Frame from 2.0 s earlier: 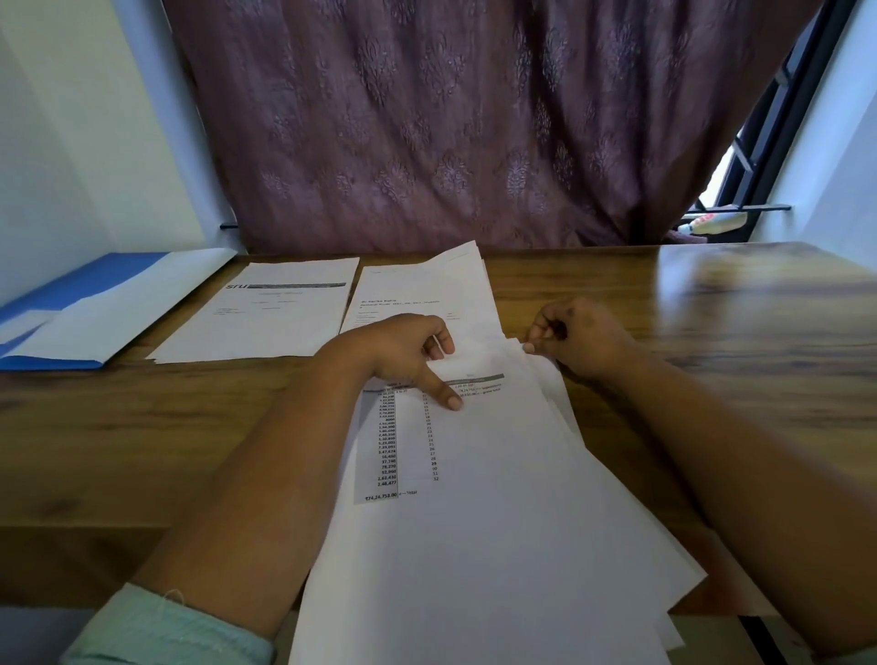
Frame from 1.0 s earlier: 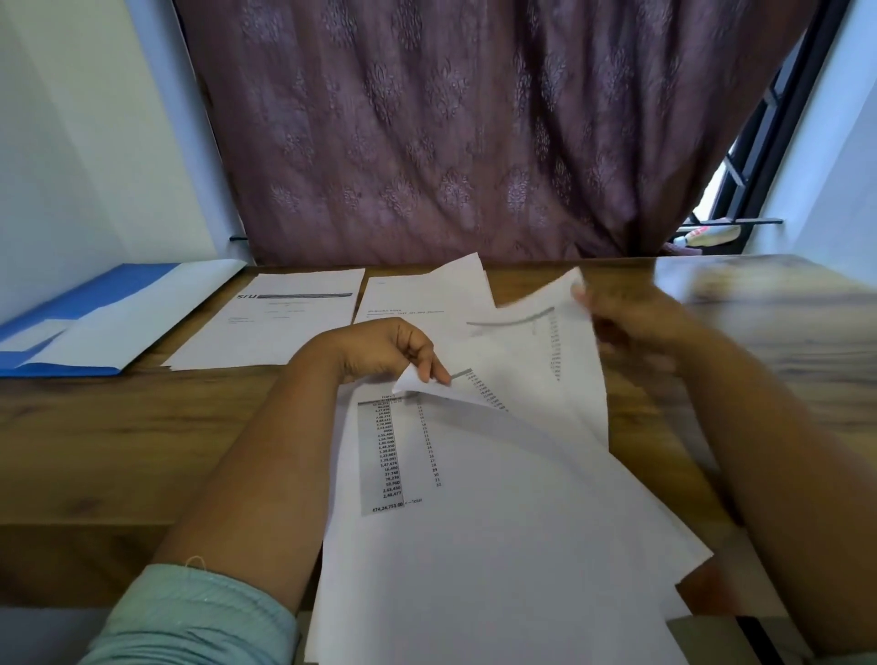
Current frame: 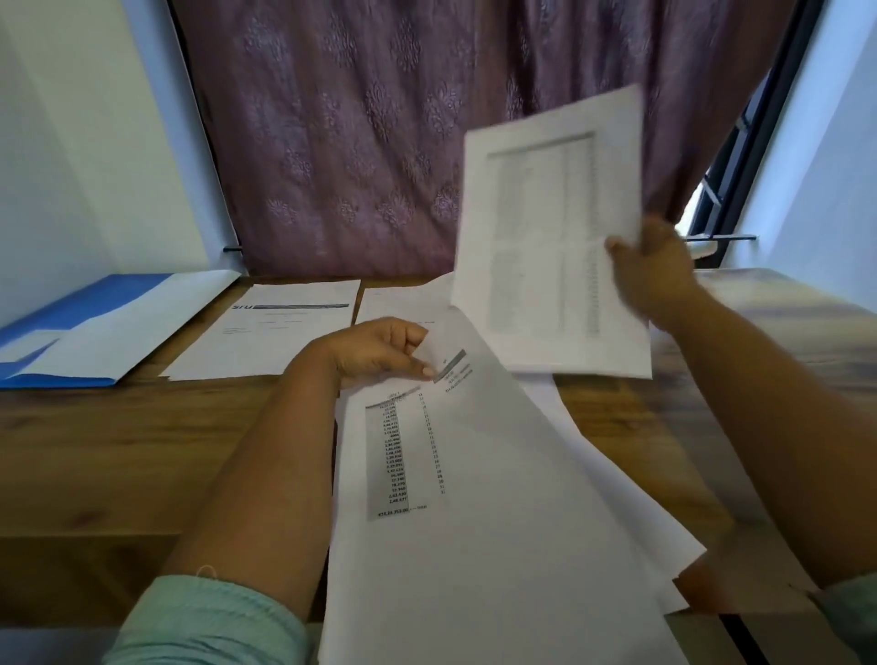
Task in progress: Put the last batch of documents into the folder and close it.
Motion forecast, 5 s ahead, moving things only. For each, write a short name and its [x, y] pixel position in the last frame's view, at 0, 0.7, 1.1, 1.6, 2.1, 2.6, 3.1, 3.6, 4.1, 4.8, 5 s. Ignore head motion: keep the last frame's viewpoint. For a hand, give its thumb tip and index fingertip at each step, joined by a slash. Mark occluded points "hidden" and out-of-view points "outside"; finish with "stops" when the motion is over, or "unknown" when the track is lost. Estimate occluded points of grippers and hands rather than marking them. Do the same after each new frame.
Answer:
left hand: [435, 380]/[451, 368] [451, 391]/[452, 354] [456, 385]/[462, 344] [450, 386]/[457, 380] stops
right hand: [607, 239]/[613, 229] [558, 324]/[557, 355] [515, 314]/[509, 333] [538, 347]/[536, 353] [520, 390]/[521, 365] [520, 392]/[524, 365] [518, 392]/[524, 359] [516, 394]/[518, 365] [521, 396]/[526, 369] stops

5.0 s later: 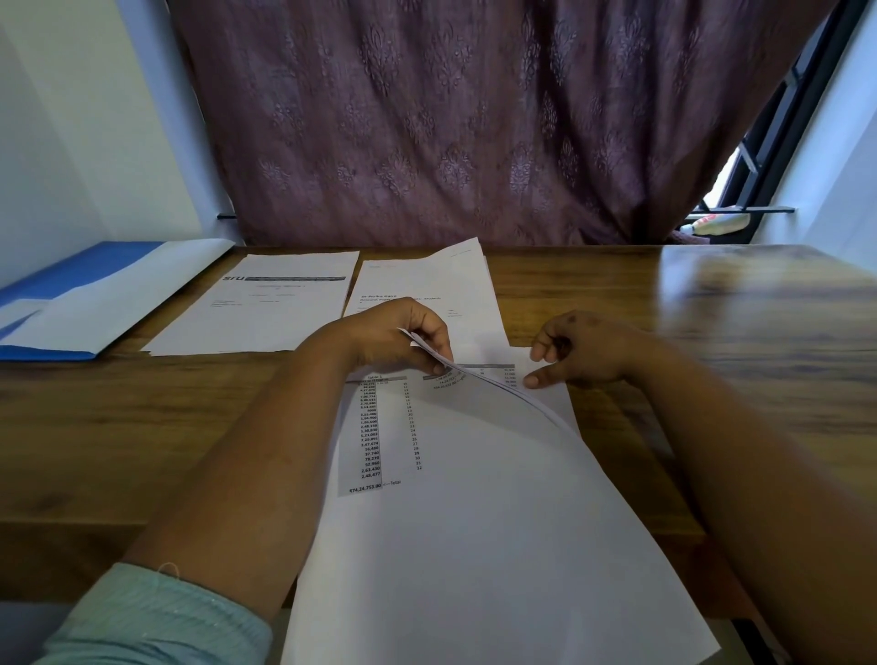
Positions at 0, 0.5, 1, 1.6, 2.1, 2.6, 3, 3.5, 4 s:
stack of printed documents: [482, 510] [482, 510] [481, 505] [485, 495] [487, 491] [485, 492] [489, 527] stops
sheet with short table: [537, 391] [540, 389] [529, 370] [560, 369] [578, 339] [617, 219] [489, 334] [496, 506] [498, 516]
sheet with shaded number column: [482, 511] [482, 513] [481, 509] [481, 495] [487, 484] [488, 477] [489, 512] hidden hidden
left hand: [444, 371]/[454, 365] [442, 369]/[453, 364] [440, 372]/[452, 364] [452, 337]/[458, 319] [437, 311]/[448, 295] [439, 324]/[441, 309] [419, 295]/[425, 299] [450, 338]/[441, 348] [426, 378]/[441, 377]
right hand: [522, 380]/[531, 359] [524, 374]/[532, 350] [530, 339]/[541, 323] [559, 279]/[557, 315] [593, 294]/[602, 293] [655, 260]/[664, 272] [546, 340]/[541, 338] [522, 472]/[511, 388] [550, 340]/[545, 341]

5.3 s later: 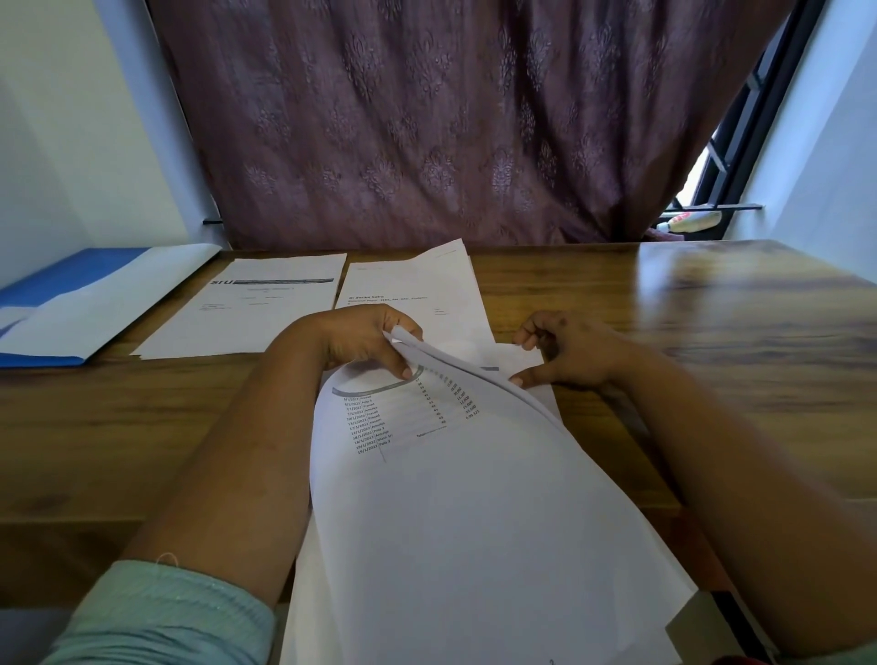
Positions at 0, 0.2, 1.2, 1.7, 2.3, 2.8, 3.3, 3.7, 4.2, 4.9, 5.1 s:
stack of printed documents: [486, 510] [486, 510] [499, 495] [506, 499] [494, 501] [491, 504] [486, 509] [489, 515] stops
sheet with short table: [486, 505] [486, 505] [512, 481] [522, 485] hidden hidden hidden hidden hidden hidden hidden
sheet with long dated list: [518, 367] [518, 367] [578, 377] [651, 221] [514, 482] [506, 483] [528, 494] [543, 521] [539, 502] stops
sheet with shaded number column: hidden hidden hidden hidden hidden hidden hidden [427, 380] [487, 320] [482, 321] [475, 318]
left hand: [419, 372]/[429, 368] [421, 374]/[429, 369] [416, 380]/[431, 317] [420, 379]/[433, 323] [423, 337]/[427, 337] [394, 350]/[394, 330] [426, 369]/[458, 349] [451, 361]/[432, 334] [452, 324]/[446, 324] [449, 321]/[445, 318] [439, 329]/[440, 323]
right hand: [509, 382]/[514, 343] [509, 380]/[514, 342] [541, 311]/[559, 291] [698, 257]/[708, 260] [506, 407]/[511, 350] [509, 402]/[513, 328] [505, 376]/[498, 328] [533, 393]/[532, 381] [528, 388]/[523, 353] stops

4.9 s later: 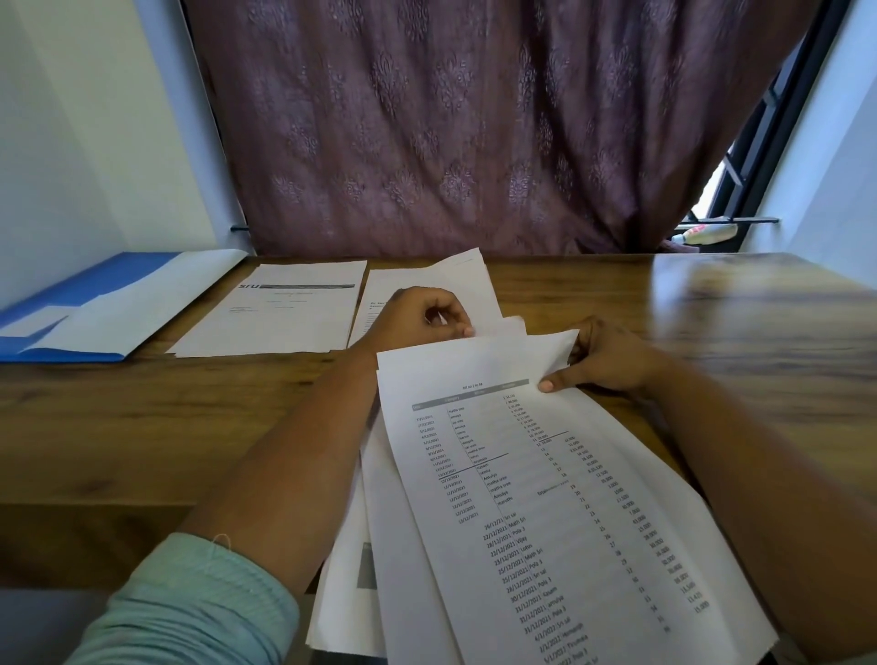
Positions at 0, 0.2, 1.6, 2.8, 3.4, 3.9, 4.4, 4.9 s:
stack of printed documents: [507, 514] [508, 514] [552, 592] [513, 500] [509, 501] [522, 501] stops
sheet with shaded number column: [500, 326] [494, 323] [486, 453] [494, 501] [496, 508] stops
left hand: [469, 326]/[464, 323] [459, 333]/[459, 328] [411, 274]/[396, 288] [439, 364]/[444, 366] [443, 357]/[452, 336] [438, 370]/[448, 365] [449, 370]/[445, 370] [448, 367]/[449, 366]
right hand: [542, 385]/[539, 363] [542, 386]/[537, 361] [532, 334]/[544, 347] [512, 340]/[520, 340] [495, 362]/[492, 339] [508, 353]/[516, 326] [521, 333]/[515, 344] [508, 339]/[512, 315]

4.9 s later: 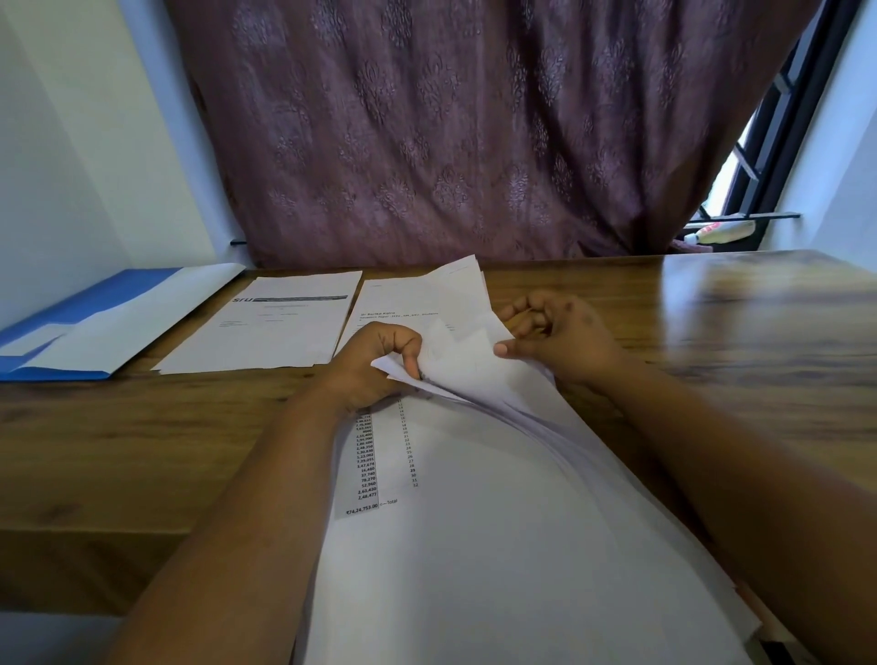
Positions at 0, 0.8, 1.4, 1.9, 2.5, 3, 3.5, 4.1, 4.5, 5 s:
stack of printed documents: [507, 521] [504, 528] [502, 526] [508, 534] [486, 555] [494, 558] [490, 521] [479, 508] [473, 540] [471, 540]
sheet with three gray tables: hidden [511, 388] [561, 355] [598, 152] [462, 510] [487, 541] [476, 513] [452, 500] [445, 519] [442, 516]
left hand: [430, 382]/[427, 381] [426, 375]/[445, 376] [411, 372]/[428, 355] [427, 370]/[429, 340] [431, 297]/[447, 340] [422, 400]/[434, 391] [400, 380]/[418, 371] [433, 356]/[441, 340] [435, 374]/[440, 377] [409, 338]/[425, 355]
right hand: [494, 351]/[499, 325] [513, 373]/[517, 360] [544, 359]/[534, 348] [700, 130]/[697, 136] [492, 418]/[506, 370] [536, 368]/[548, 372] [509, 370]/[515, 367] [500, 359]/[502, 359] [533, 351]/[541, 359] [521, 406]/[516, 390]

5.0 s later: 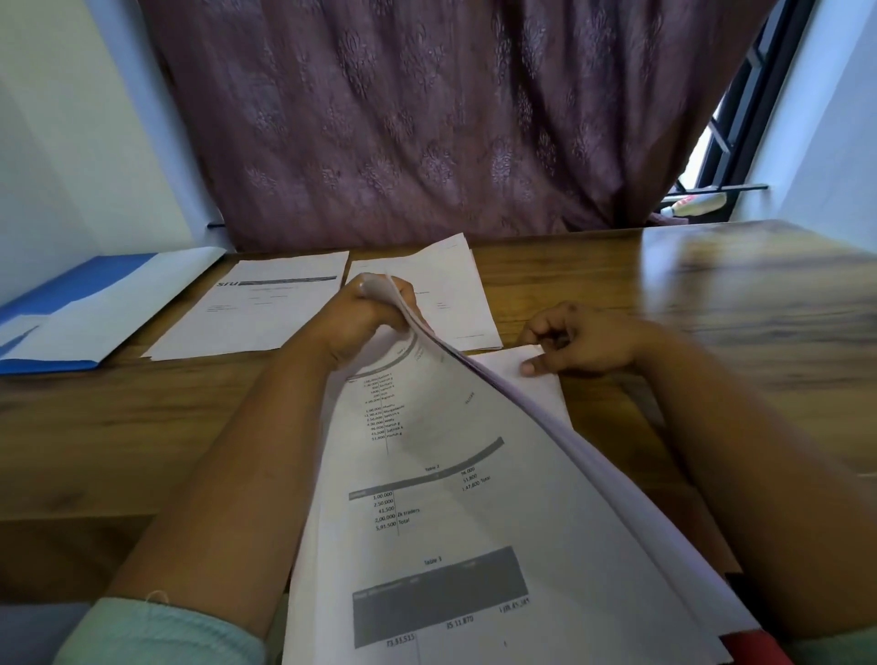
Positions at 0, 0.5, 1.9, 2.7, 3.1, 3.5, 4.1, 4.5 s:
stack of printed documents: [480, 500] [475, 496] [481, 484] stops
sheet with medium-length table: hidden hidden [530, 345] [530, 332] [533, 326] [543, 311] [597, 223] [595, 212]
left hand: [408, 314]/[430, 328] [407, 324]/[415, 333] [441, 352]/[447, 329] [438, 350]/[451, 325] [444, 347]/[452, 326] [441, 346]/[451, 325] [440, 347]/[449, 321] [443, 346]/[451, 315]
right hand: [520, 374]/[514, 360] [512, 363]/[503, 354] [525, 310]/[528, 306] [531, 294]/[539, 306] [537, 268]/[539, 280] [555, 287]/[556, 281] [633, 251]/[645, 246] [632, 260]/[617, 262]

